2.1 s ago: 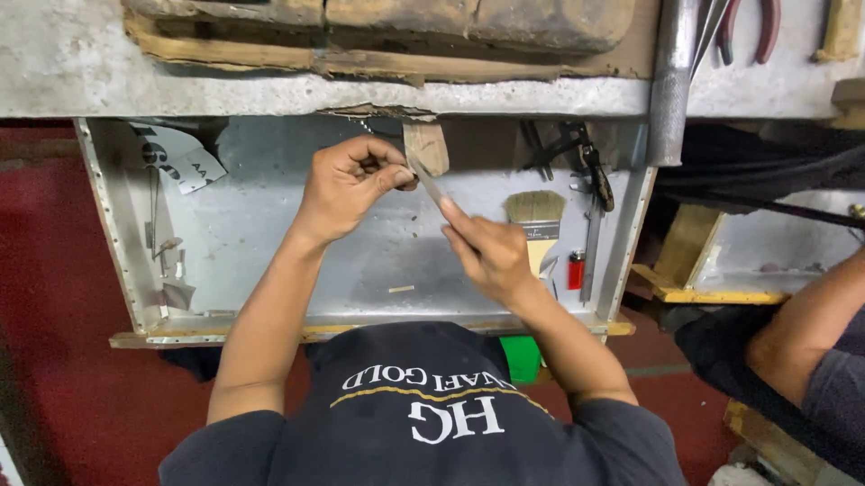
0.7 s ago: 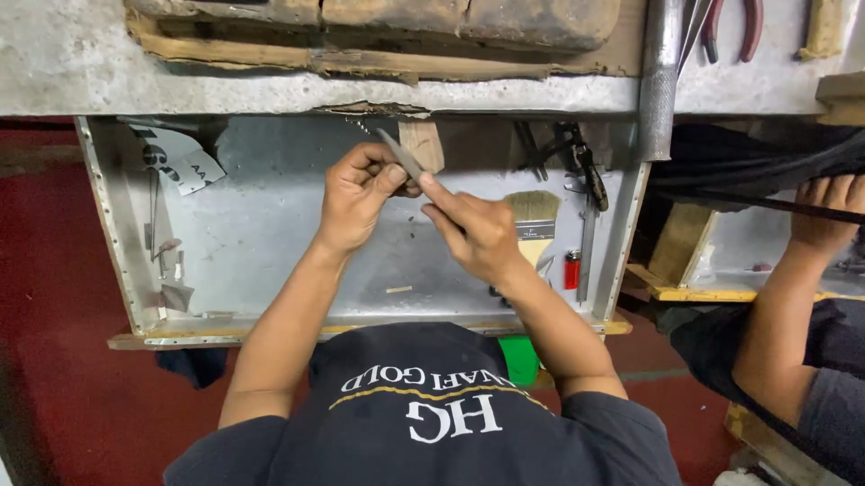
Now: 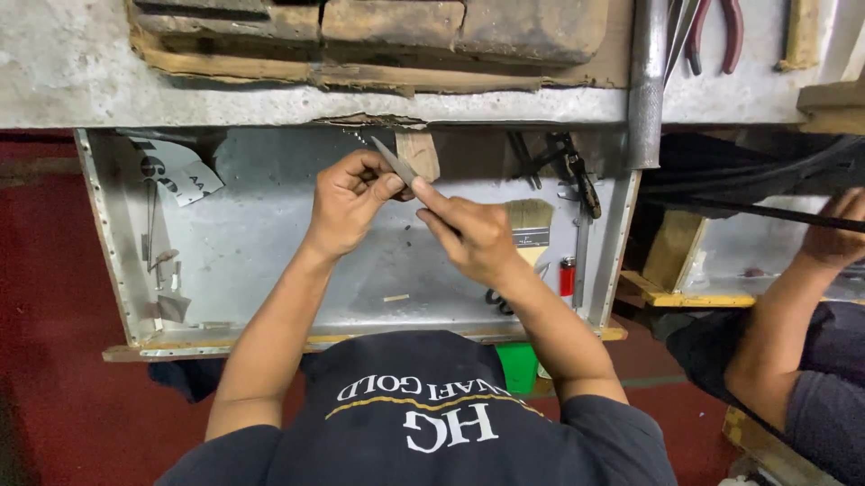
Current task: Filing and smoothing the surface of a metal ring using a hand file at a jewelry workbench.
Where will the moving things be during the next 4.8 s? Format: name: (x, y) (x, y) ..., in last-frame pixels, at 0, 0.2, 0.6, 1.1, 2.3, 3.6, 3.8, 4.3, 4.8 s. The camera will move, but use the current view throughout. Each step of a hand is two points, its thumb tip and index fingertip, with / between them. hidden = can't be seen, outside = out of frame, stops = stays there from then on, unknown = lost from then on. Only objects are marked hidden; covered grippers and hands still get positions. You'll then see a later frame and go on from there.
metal hand file: (409, 178) (427, 199) (432, 190) (420, 188) (412, 180) (407, 172) (434, 206) (425, 195) (411, 177)
right hand: (424, 212)/(418, 187) (434, 227)/(432, 203) (439, 220)/(435, 193) (430, 220)/(426, 195) (424, 213)/(421, 189) (422, 206)/(414, 182) (443, 238)/(440, 213) (437, 225)/(430, 200) (427, 211)/(420, 186)

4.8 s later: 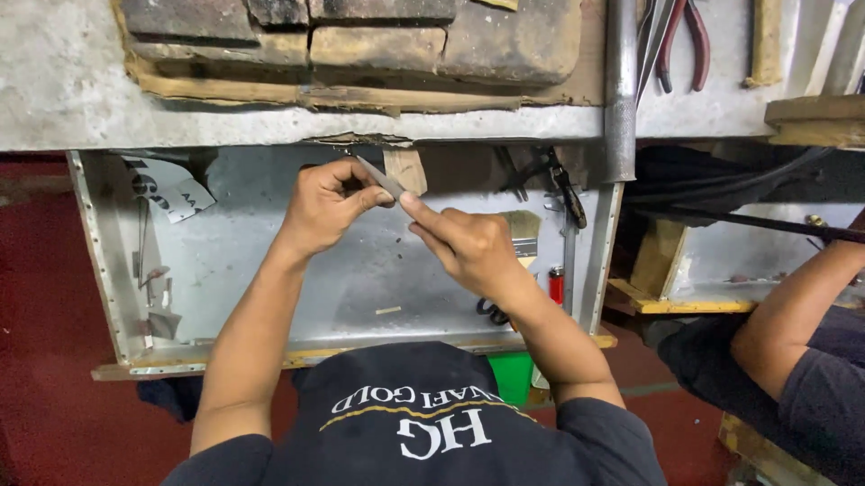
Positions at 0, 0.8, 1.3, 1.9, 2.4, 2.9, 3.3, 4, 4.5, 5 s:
metal hand file: (399, 193) (396, 192) (409, 203) (407, 205) (396, 193) (407, 202) (405, 199) (402, 196) (411, 211) (398, 191)
right hand: (415, 225)/(407, 201) (415, 222)/(403, 199) (422, 234)/(416, 210) (414, 234)/(410, 210) (405, 221)/(403, 198) (415, 231)/(412, 208) (416, 228)/(410, 204) (418, 228)/(410, 207) (418, 241)/(414, 218) (404, 219)/(400, 195)

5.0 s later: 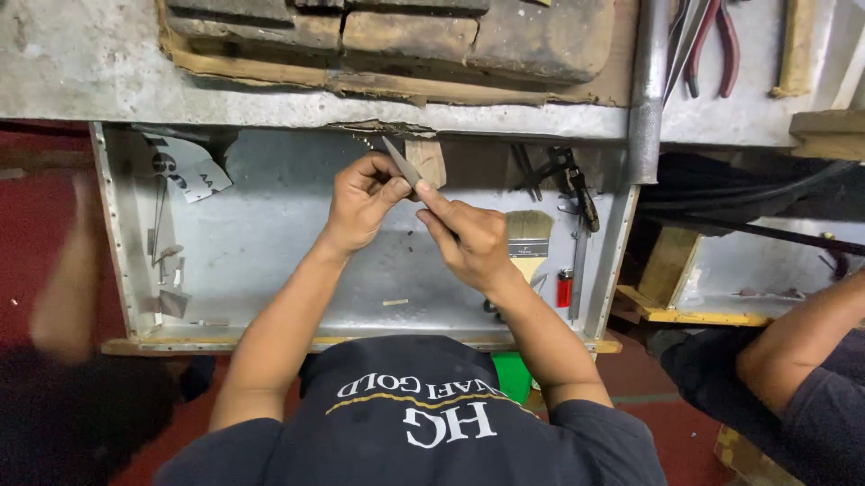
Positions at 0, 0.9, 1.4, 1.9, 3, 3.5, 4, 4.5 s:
metal hand file: (416, 181) (442, 217) (431, 212) (432, 208) (432, 206) (434, 210) (419, 188) (417, 182)
right hand: (421, 209)/(419, 185) (442, 244)/(450, 226) (432, 238)/(436, 218) (438, 237)/(440, 216) (437, 235)/(436, 211) (439, 239)/(438, 217) (427, 218)/(424, 193) (426, 213)/(423, 189)

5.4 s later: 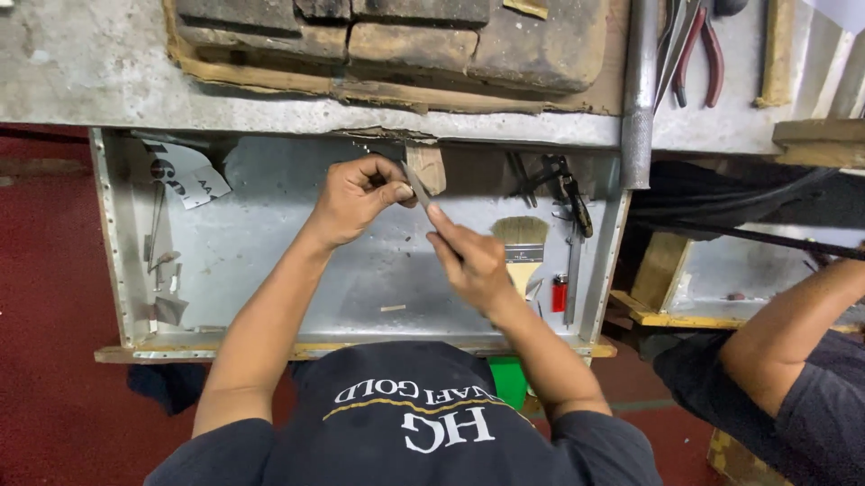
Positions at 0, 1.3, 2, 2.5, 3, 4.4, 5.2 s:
metal hand file: (427, 203) (468, 322) stops
small metal ring: (409, 192) (388, 330) (365, 272) (355, 245) (362, 240) hidden (393, 255)
paintbrush with orange-tipped handle: (520, 254) (521, 262) (527, 271) (446, 276) (415, 245) (431, 278) (504, 272)
left hand: (414, 187)/(408, 190) (386, 318)/(380, 310) (359, 257)/(374, 226) (389, 286)/(394, 245) (358, 241)/(357, 236) (360, 232)/(394, 203) (393, 264)/(380, 239)
right hand: (431, 233)/(427, 206) (505, 307)/(533, 280) (515, 268)/(527, 260) (425, 271)/(437, 257) (412, 222)/(406, 212) (402, 281)/(412, 271) (473, 282)/(489, 277)

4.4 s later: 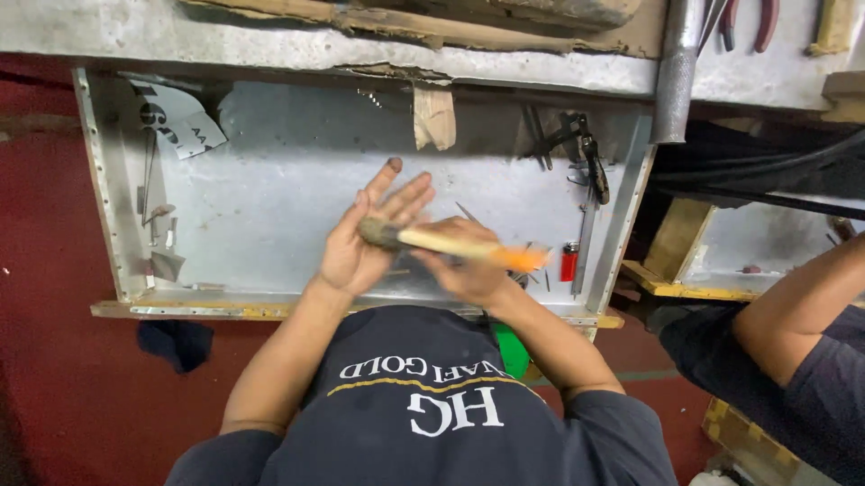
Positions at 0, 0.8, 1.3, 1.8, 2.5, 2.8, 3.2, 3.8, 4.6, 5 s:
small metal ring: hidden (399, 217) (412, 229) (404, 218) (440, 257) (443, 247) (443, 246) (438, 248) (446, 255) (448, 257)
paintbrush with orange-tipped handle: (439, 243) (521, 239) (524, 245) (540, 205) (550, 213) stops
left hand: (364, 192)/(401, 163) (399, 228)/(386, 201) (414, 239)/(384, 169) (400, 227)/(386, 179) (441, 258)/(440, 241) (435, 255)/(437, 227) (431, 251)/(433, 233) (429, 248)/(429, 237) (438, 253)/(442, 244) (438, 252)/(444, 245)
right hand: (408, 246)/(419, 235) (484, 248)/(502, 243) (484, 250)/(501, 267) (548, 195)/(534, 188) (437, 270)/(443, 240) (442, 257)/(450, 238) (455, 250)/(451, 239) (448, 250)/(446, 242) (452, 258)/(457, 259) (453, 258)/(460, 254)

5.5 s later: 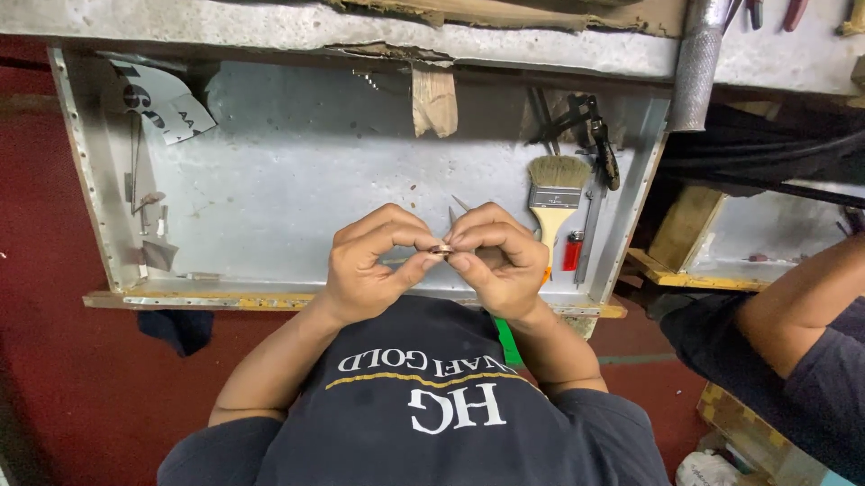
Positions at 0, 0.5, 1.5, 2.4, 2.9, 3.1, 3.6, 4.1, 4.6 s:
small metal ring: (441, 251) (440, 247) (441, 228) (401, 181) (420, 198) (433, 215) (434, 229) (438, 226) (441, 224)
left hand: (435, 247)/(439, 246) (430, 240)/(438, 236) (432, 229)/(432, 221) (402, 187)/(402, 185) (421, 196)/(423, 194) (425, 207)/(431, 206) (423, 220)/(432, 217) (427, 219)/(434, 214) (431, 221)/(435, 215)
right hand: (452, 253)/(455, 245) (448, 250)/(450, 242) (454, 229)/(450, 222) (478, 196)/(473, 192) (459, 201)/(454, 197) (454, 218)/(452, 213) (448, 228)/(442, 222) (451, 225)/(448, 220) (454, 225)/(450, 219)

